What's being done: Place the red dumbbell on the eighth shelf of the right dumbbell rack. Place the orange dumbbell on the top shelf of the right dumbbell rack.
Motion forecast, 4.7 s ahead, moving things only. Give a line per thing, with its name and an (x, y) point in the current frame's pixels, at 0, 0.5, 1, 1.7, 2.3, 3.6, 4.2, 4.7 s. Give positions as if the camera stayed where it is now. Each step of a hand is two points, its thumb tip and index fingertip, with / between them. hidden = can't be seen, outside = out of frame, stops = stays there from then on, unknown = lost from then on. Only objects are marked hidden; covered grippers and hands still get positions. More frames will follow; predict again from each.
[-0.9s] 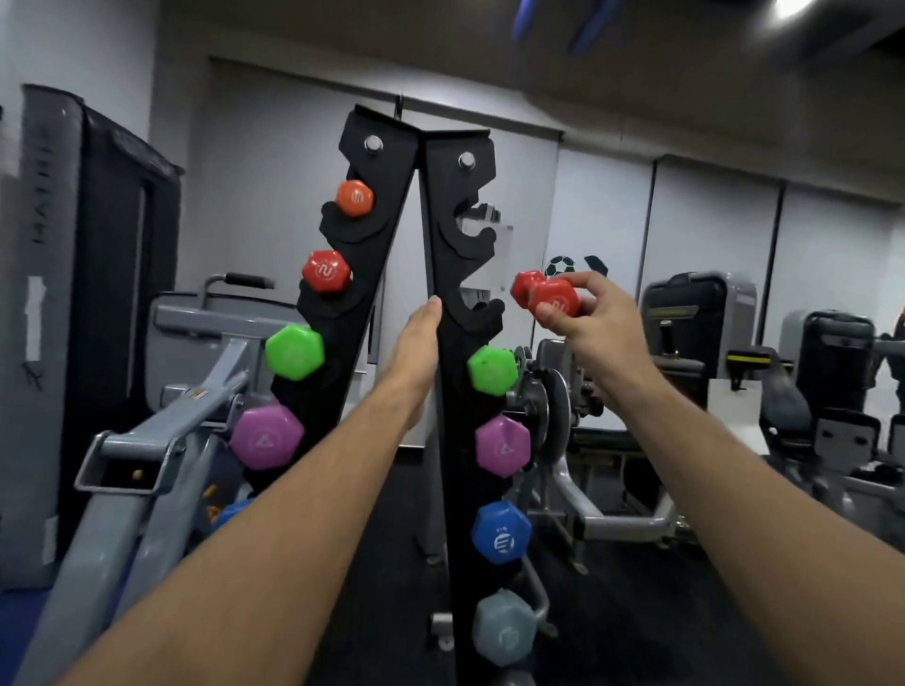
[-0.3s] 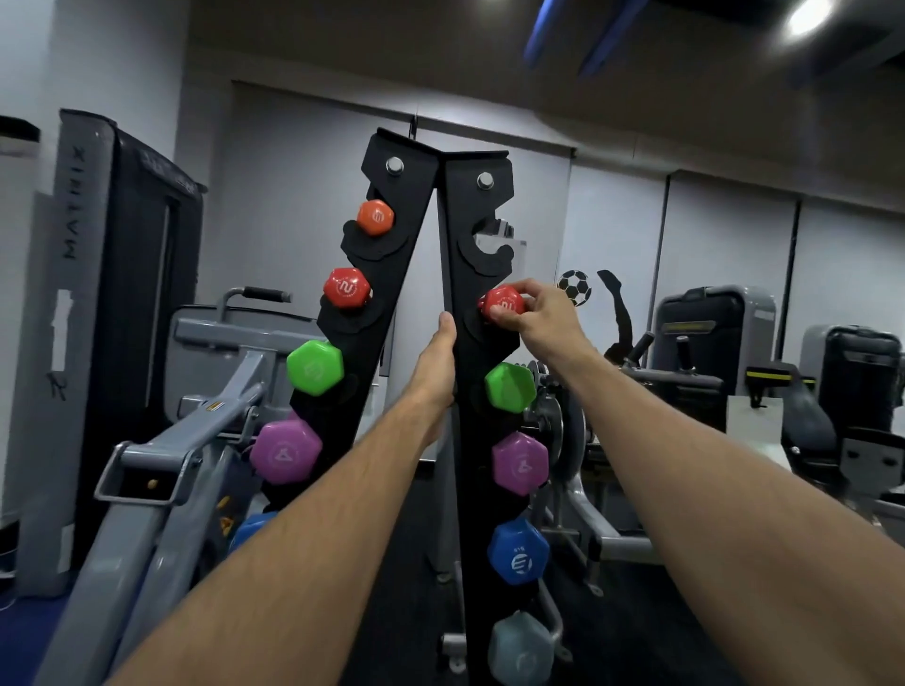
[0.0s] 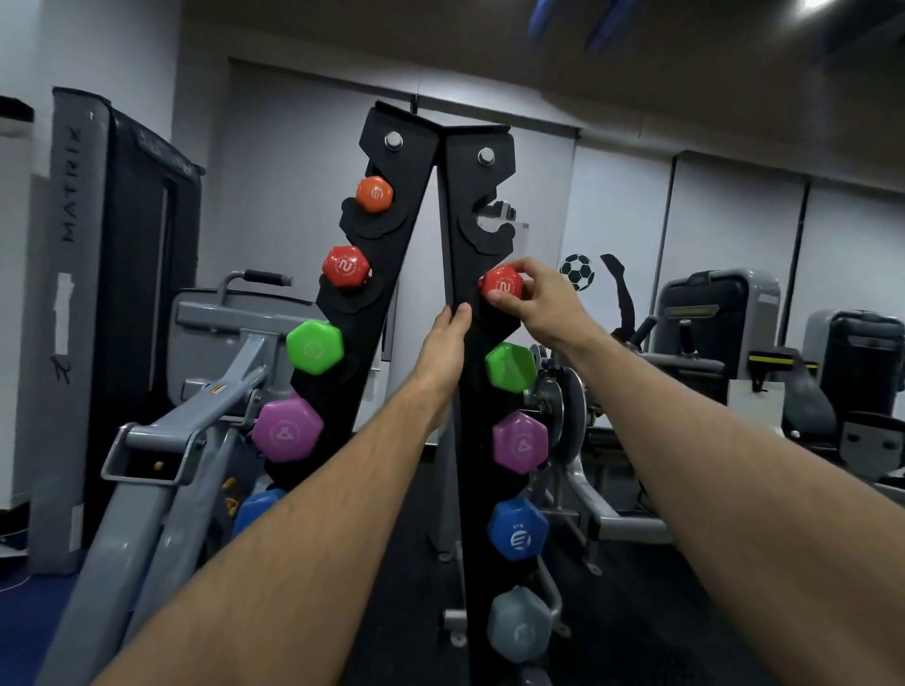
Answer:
small orange dumbbell: hidden hidden outside outside outside (590, 290) (497, 206) (497, 215)
left hand: (468, 305)/(461, 304) (469, 347)/(457, 341) (394, 624)/(383, 594) outside outside (474, 302)/(450, 294) (463, 283)/(448, 276) (462, 273)/(445, 268)
right hand: (484, 297)/(496, 277) (485, 301)/(513, 263) (502, 673)/(510, 623) outside outside (593, 301)/(601, 280) (491, 204)/(496, 191) (489, 210)/(495, 203)

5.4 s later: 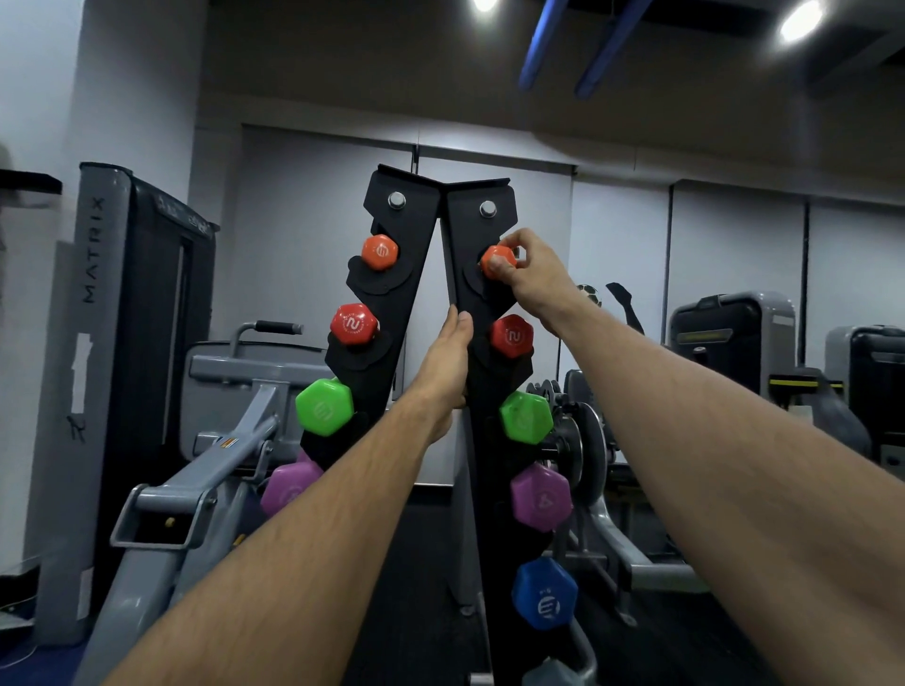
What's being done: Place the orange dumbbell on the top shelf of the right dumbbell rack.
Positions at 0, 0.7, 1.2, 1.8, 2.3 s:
left hand: (465, 312)/(452, 303) (464, 312)/(455, 300) (463, 312)/(454, 302) (465, 311)/(454, 301) (469, 322)/(461, 320)

